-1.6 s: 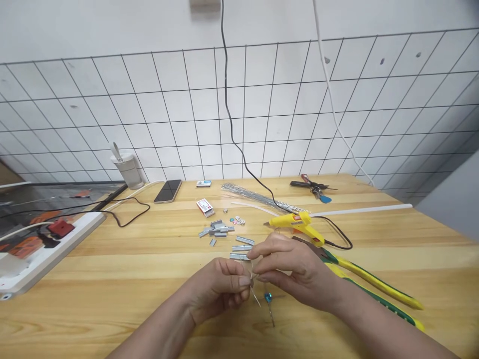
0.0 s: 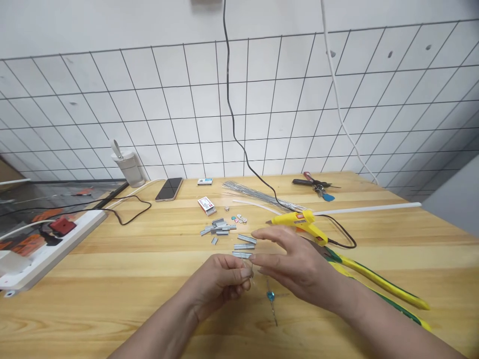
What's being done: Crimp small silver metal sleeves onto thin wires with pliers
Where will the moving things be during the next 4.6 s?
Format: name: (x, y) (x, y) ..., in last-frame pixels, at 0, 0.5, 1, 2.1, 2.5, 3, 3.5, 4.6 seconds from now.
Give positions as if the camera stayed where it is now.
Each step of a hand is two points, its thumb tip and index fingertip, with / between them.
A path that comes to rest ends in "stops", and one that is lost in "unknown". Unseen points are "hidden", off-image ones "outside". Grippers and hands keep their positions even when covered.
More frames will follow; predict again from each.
thin twisted silver wires: (251, 272) (256, 285) (256, 279) (242, 253) (244, 255) (248, 261) (251, 263) (246, 255)
left hand: (254, 270)/(245, 284) (259, 283)/(251, 293) (262, 279)/(255, 287) (244, 253)/(240, 257) (245, 253)/(244, 255) (249, 257)/(243, 268) (253, 262)/(247, 274) (247, 254)/(241, 265)
right hand: (266, 266)/(253, 261) (271, 271)/(259, 276) (267, 269)/(265, 279) (262, 264)/(251, 265) (260, 263)/(249, 260) (259, 267)/(254, 273) (257, 263)/(259, 275) (248, 252)/(253, 262)

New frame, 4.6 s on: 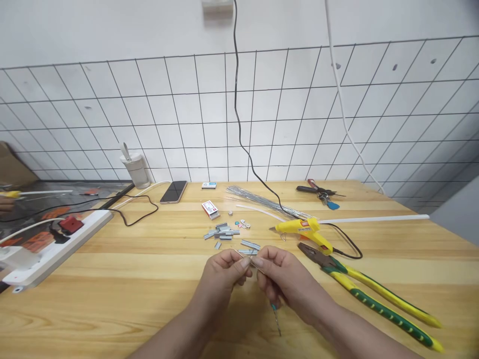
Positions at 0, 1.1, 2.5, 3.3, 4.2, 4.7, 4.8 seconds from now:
thin twisted silver wires: (251, 260) (250, 259) (250, 259) (242, 252) (249, 259) (249, 260) (246, 256)
left hand: (252, 259)/(246, 271) (251, 258)/(248, 271) (252, 258)/(248, 270) (244, 250)/(238, 262) (251, 258)/(245, 272) (249, 257)/(245, 272) (246, 253)/(241, 267)
right hand: (253, 258)/(257, 268) (253, 262)/(256, 275) (259, 264)/(257, 272) (265, 259)/(259, 246) (264, 267)/(255, 268) (260, 265)/(253, 267) (258, 265)/(250, 262)

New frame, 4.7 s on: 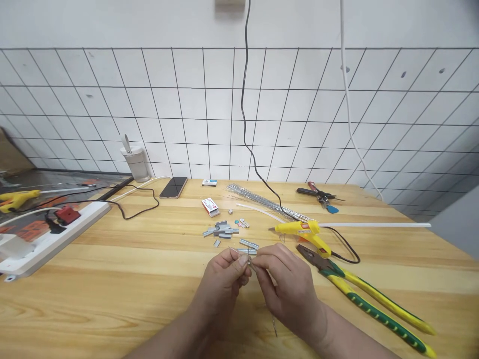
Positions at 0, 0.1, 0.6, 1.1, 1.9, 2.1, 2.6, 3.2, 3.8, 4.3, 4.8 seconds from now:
thin twisted silver wires: (249, 259) (246, 255) (249, 255) (255, 264) (246, 256) (248, 258) (251, 262) (253, 266) (255, 276) (252, 275) (256, 262)
left hand: (250, 256)/(244, 271) (247, 252)/(240, 266) (249, 254)/(244, 265) (259, 267)/(254, 279) (247, 254)/(243, 263) (250, 257)/(246, 269) (251, 261)/(246, 271) (257, 265)/(247, 276) (263, 278)/(250, 285) (261, 276)/(251, 285) (255, 267)/(254, 266)
right hand: (260, 265)/(253, 267) (258, 265)/(249, 261) (261, 257)/(260, 254) (256, 260)/(260, 263) (255, 280)/(251, 256) (256, 276)/(251, 263) (257, 273)/(254, 274) (259, 271)/(255, 259) (260, 274)/(260, 280) (250, 267)/(255, 276) (257, 255)/(260, 263)

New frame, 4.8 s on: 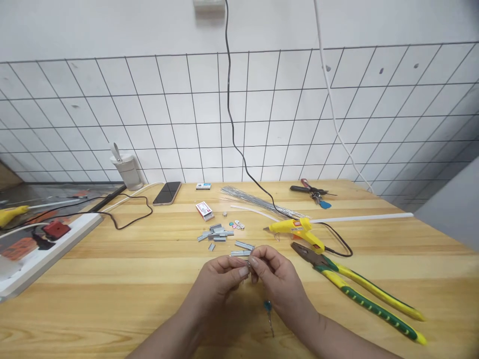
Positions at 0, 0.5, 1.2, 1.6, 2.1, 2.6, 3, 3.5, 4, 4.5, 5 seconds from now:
thin twisted silver wires: (249, 264) (246, 261) (244, 264) (241, 264) (243, 267) (244, 265) (242, 264) (244, 264) (246, 274) (247, 277) (250, 292)
left hand: (248, 269)/(248, 269) (247, 264)/(245, 270) (248, 264)/(244, 271) (243, 259)/(238, 271) (244, 263)/(242, 273) (244, 265)/(239, 274) (241, 262)/(237, 273) (243, 264)/(239, 275) (247, 277)/(240, 283) (247, 279)/(240, 289) (249, 291)/(243, 300)
right hand: (250, 257)/(253, 265) (248, 259)/(250, 268) (248, 262)/(252, 270) (241, 268)/(245, 273) (241, 269)/(249, 275) (248, 259)/(252, 261) (247, 261)/(251, 266) (247, 261)/(251, 266) (258, 266)/(252, 267) (257, 268)/(253, 268) (263, 281)/(265, 286)

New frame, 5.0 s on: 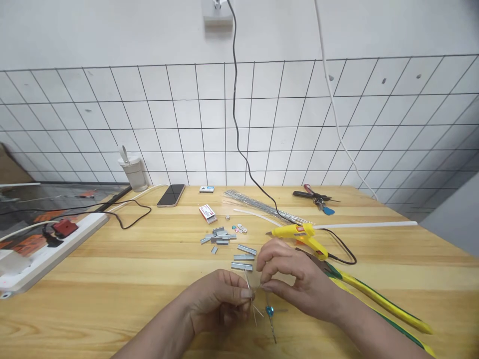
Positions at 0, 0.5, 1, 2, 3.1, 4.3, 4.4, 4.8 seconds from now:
thin twisted silver wires: (252, 295) (251, 290) (251, 288) (249, 276) (251, 284) stops
left hand: (252, 295)/(245, 304) (249, 290)/(243, 301) (252, 289)/(243, 300) (255, 281)/(246, 288) (257, 285)/(248, 293) (250, 280)/(242, 293) (251, 281)/(243, 294) (254, 282)/(247, 292)
right hand: (266, 285)/(268, 290) (264, 279)/(266, 283) (260, 281)/(258, 287) (249, 272)/(260, 284) (259, 276)/(265, 289) (257, 279)/(250, 273) (257, 280)/(250, 274) (258, 279)/(254, 285)

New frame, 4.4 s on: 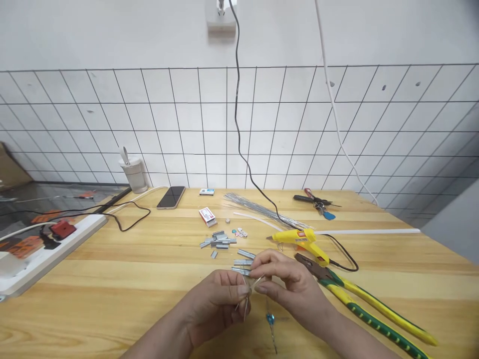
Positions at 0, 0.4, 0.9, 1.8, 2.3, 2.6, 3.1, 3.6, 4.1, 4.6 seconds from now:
left hand: (252, 289)/(243, 302) (255, 290)/(248, 300) (248, 279)/(243, 296) (250, 281)/(243, 287) (255, 287)/(246, 293) (255, 284)/(244, 292) (251, 287)/(244, 297) (250, 283)/(244, 290) (253, 286)/(245, 294) (256, 290)/(244, 296)
right hand: (258, 287)/(251, 281) (259, 286)/(255, 293) (252, 276)/(262, 290) (263, 280)/(252, 278) (265, 286)/(253, 291) (262, 284)/(254, 288) (261, 284)/(258, 294) (263, 284)/(261, 275) (246, 281)/(246, 281) (245, 283)/(249, 284)

